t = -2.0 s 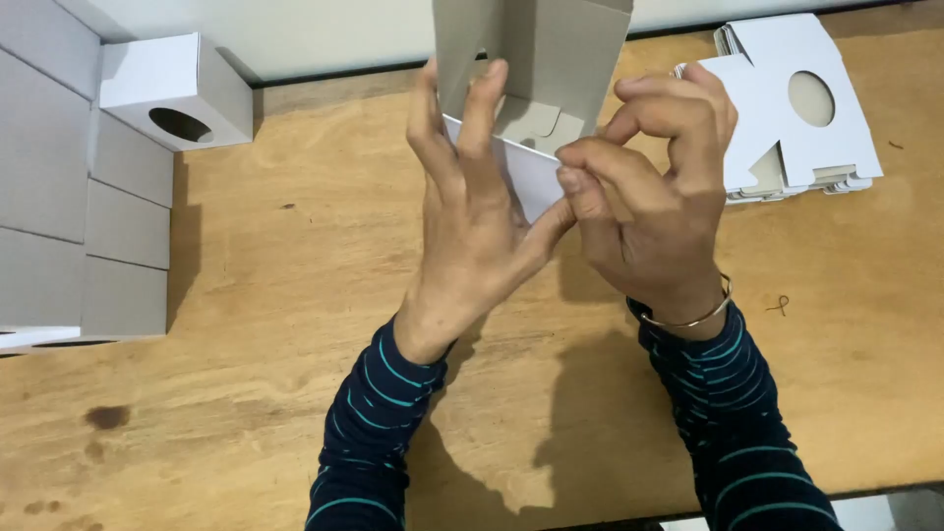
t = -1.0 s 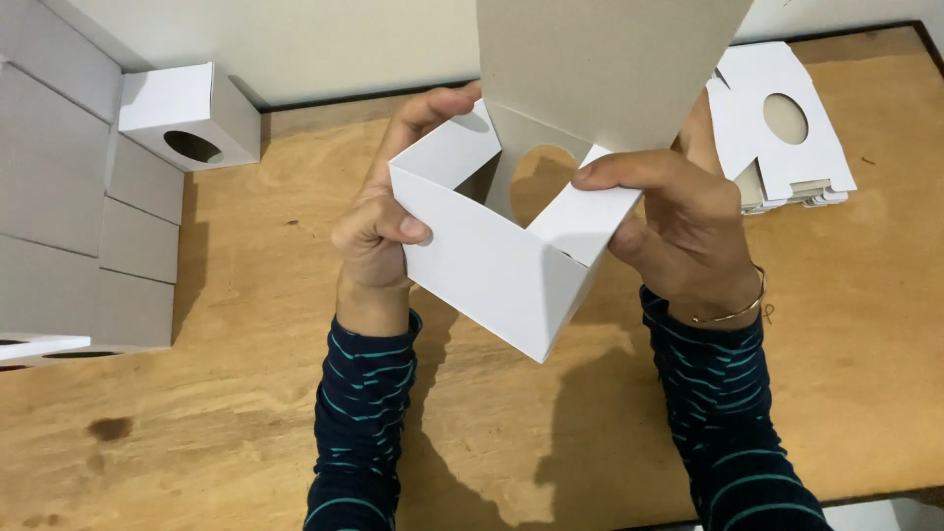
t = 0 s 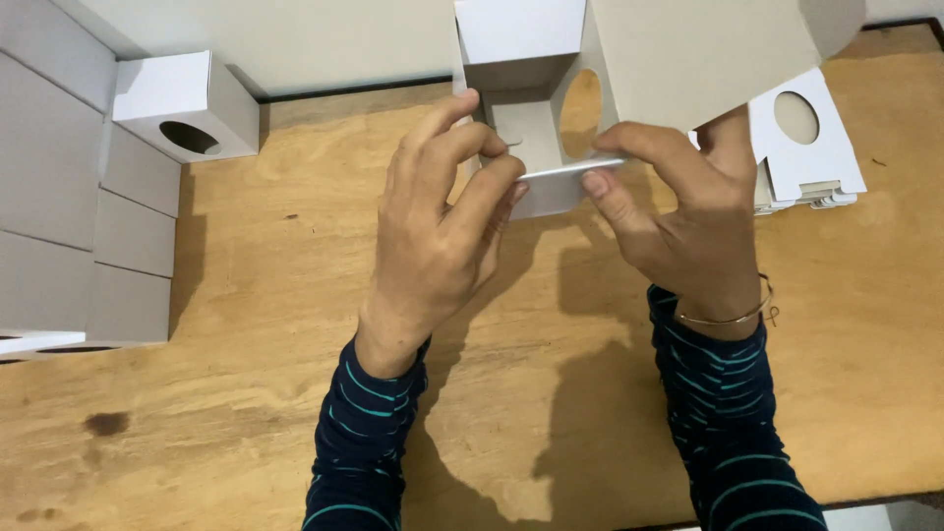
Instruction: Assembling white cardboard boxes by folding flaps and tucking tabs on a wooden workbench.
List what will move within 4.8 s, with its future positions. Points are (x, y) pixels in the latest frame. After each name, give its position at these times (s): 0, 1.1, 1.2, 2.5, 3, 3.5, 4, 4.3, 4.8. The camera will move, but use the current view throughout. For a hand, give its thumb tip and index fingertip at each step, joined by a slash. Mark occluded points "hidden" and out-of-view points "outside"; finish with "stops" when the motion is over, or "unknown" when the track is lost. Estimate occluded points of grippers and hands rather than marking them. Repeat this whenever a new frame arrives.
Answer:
white cardboard box with oval window: (534, 125) (505, 140) (507, 146) (523, 140) (507, 143) (504, 143) (508, 143) (523, 144) (549, 153)
left hand: (520, 175)/(512, 164) (552, 183)/(543, 188) (564, 183)/(545, 194) (556, 189)/(553, 186) (551, 185)/(544, 184) (542, 184)/(540, 183) (544, 186)/(538, 187) stops
right hand: (588, 165)/(602, 146) (590, 177)/(587, 190) (583, 178)/(583, 190) (572, 174)/(586, 175) (569, 182)/(570, 172) (562, 180)/(557, 172) (572, 184)/(564, 173) (578, 170)/(572, 170) (585, 171)/(575, 171)

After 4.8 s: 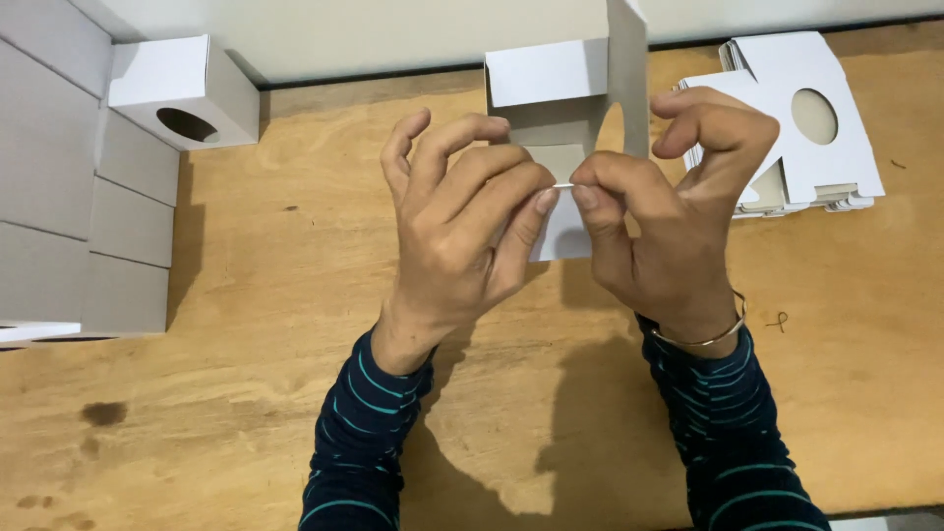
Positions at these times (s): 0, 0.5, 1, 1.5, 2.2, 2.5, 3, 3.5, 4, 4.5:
white cardboard box with oval window: (558, 150) (555, 151) (560, 144) (574, 121) (583, 122) (592, 124) (588, 121) (572, 124) (558, 134) (558, 155)
left hand: (551, 187)/(545, 192) (547, 184)/(542, 187) (541, 183)/(535, 187) (536, 177)/(530, 171) (527, 183)/(539, 180) (509, 170)/(538, 173) (514, 178)/(539, 183) (536, 195)/(537, 176) (546, 193)/(552, 183) (555, 198)/(555, 184)
right hand: (596, 171)/(585, 170) (593, 171)/(579, 173) (584, 175)/(570, 173) (591, 166)/(571, 163) (583, 172)/(569, 179) (589, 166)/(563, 170) (586, 182)/(576, 180) (594, 182)/(587, 178) (584, 175)/(586, 171) (591, 191)/(581, 181)

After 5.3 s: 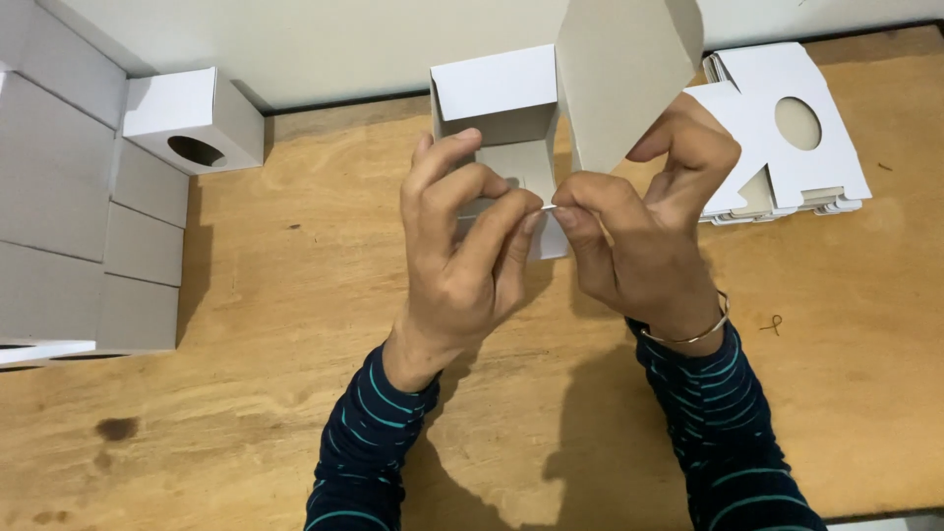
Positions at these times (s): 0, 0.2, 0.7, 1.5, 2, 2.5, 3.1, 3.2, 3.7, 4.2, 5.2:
white cardboard box with oval window: (506, 155) (496, 156) (479, 154) (490, 174) (492, 169) (522, 156) (559, 155) (552, 159) (537, 171) (559, 171) (571, 201)
left hand: (535, 209)/(531, 199) (523, 206)/(523, 197) (542, 202)/(528, 198) (538, 203)/(534, 207) (527, 200)/(520, 198) (486, 188)/(480, 185) (586, 235)/(506, 144) (602, 222)/(510, 161) (543, 243)/(428, 125) (550, 256)/(444, 135) (547, 272)/(518, 194)
right hand: (574, 197)/(566, 195) (570, 191)/(565, 182) (562, 198)/(554, 192) (566, 192)/(565, 202) (550, 188)/(563, 195) (585, 175)/(595, 171) (621, 169)/(616, 151) (611, 175)/(607, 161) (606, 179)/(664, 111) (604, 202)/(622, 148) (595, 266)/(625, 180)

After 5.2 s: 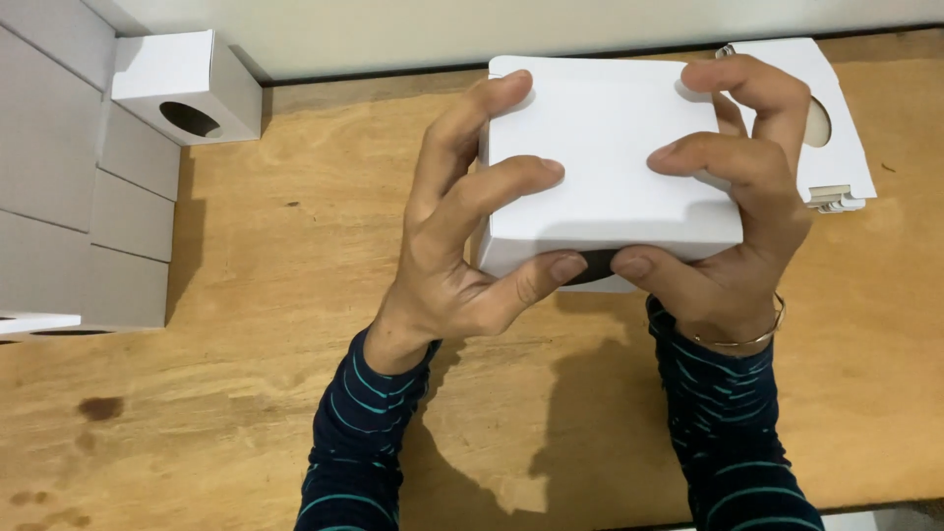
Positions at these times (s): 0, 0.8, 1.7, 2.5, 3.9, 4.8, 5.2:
white cardboard box with oval window: (605, 180) (566, 161) (568, 168) (557, 171) (551, 178) (549, 185) (545, 188)
left hand: (574, 254)/(550, 171) (558, 193)/(542, 151) (564, 207)/(568, 197) (558, 214)/(561, 204) (546, 218)/(544, 204) (536, 226)/(538, 203) (533, 226)/(535, 203)
right hand: (625, 249)/(661, 160) (593, 181)/(596, 139) (586, 193)/(583, 187) (579, 204)/(579, 194) (596, 212)/(606, 199) (607, 236)/(615, 201) (602, 233)/(613, 206)

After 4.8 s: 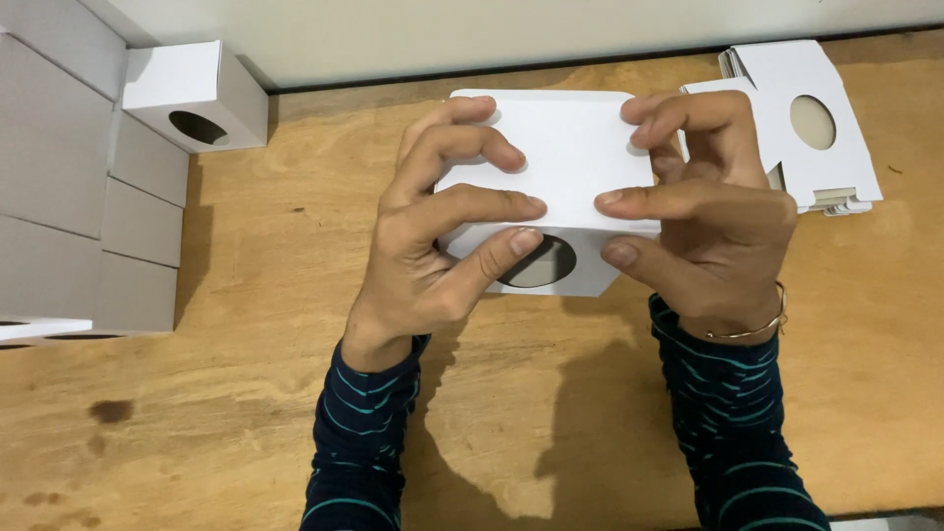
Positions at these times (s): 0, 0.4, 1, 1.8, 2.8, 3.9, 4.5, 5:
white cardboard box with oval window: (547, 193) (544, 195) (561, 200) (586, 191) (573, 196) (562, 190) (570, 195) (573, 195)
left hand: (535, 234)/(536, 211) (532, 234)/(534, 211) (540, 242)/(541, 214) (534, 234)/(538, 194) (538, 237)/(553, 210) (560, 238)/(562, 214) (537, 242)/(542, 216) (531, 240)/(549, 217)
right hand: (606, 243)/(613, 209) (601, 239)/(611, 213) (638, 242)/(655, 221) (635, 208)/(645, 188) (627, 211)/(628, 195) (584, 220)/(583, 216) (614, 220)/(624, 200) (643, 224)/(639, 204)

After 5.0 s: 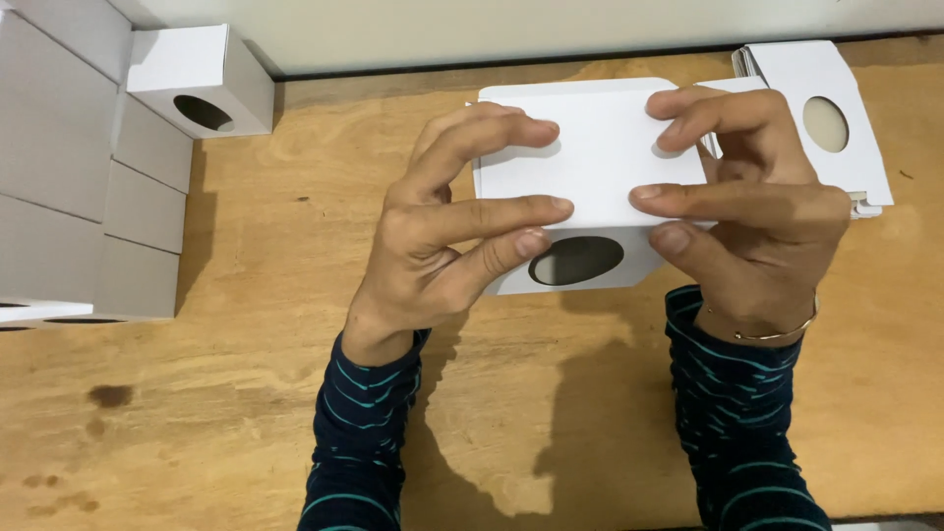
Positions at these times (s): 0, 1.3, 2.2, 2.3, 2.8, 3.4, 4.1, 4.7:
white cardboard box with oval window: (587, 187) (601, 169) (604, 184) (607, 186) (585, 253) (573, 266) (545, 254) (544, 254)
left hand: (543, 231)/(561, 209) (591, 234)/(547, 102) (623, 264)/(598, 125) (626, 274)/(607, 132) (545, 184)/(568, 151) (584, 236)/(569, 168) (576, 208)/(571, 194) (571, 217)/(574, 203)
right hand: (657, 219)/(653, 199) (615, 172)/(664, 93) (605, 143)/(623, 134) (578, 176)/(611, 131) (697, 150)/(735, 118) (637, 184)/(661, 168) (597, 196)/(609, 191) (587, 204)/(593, 207)

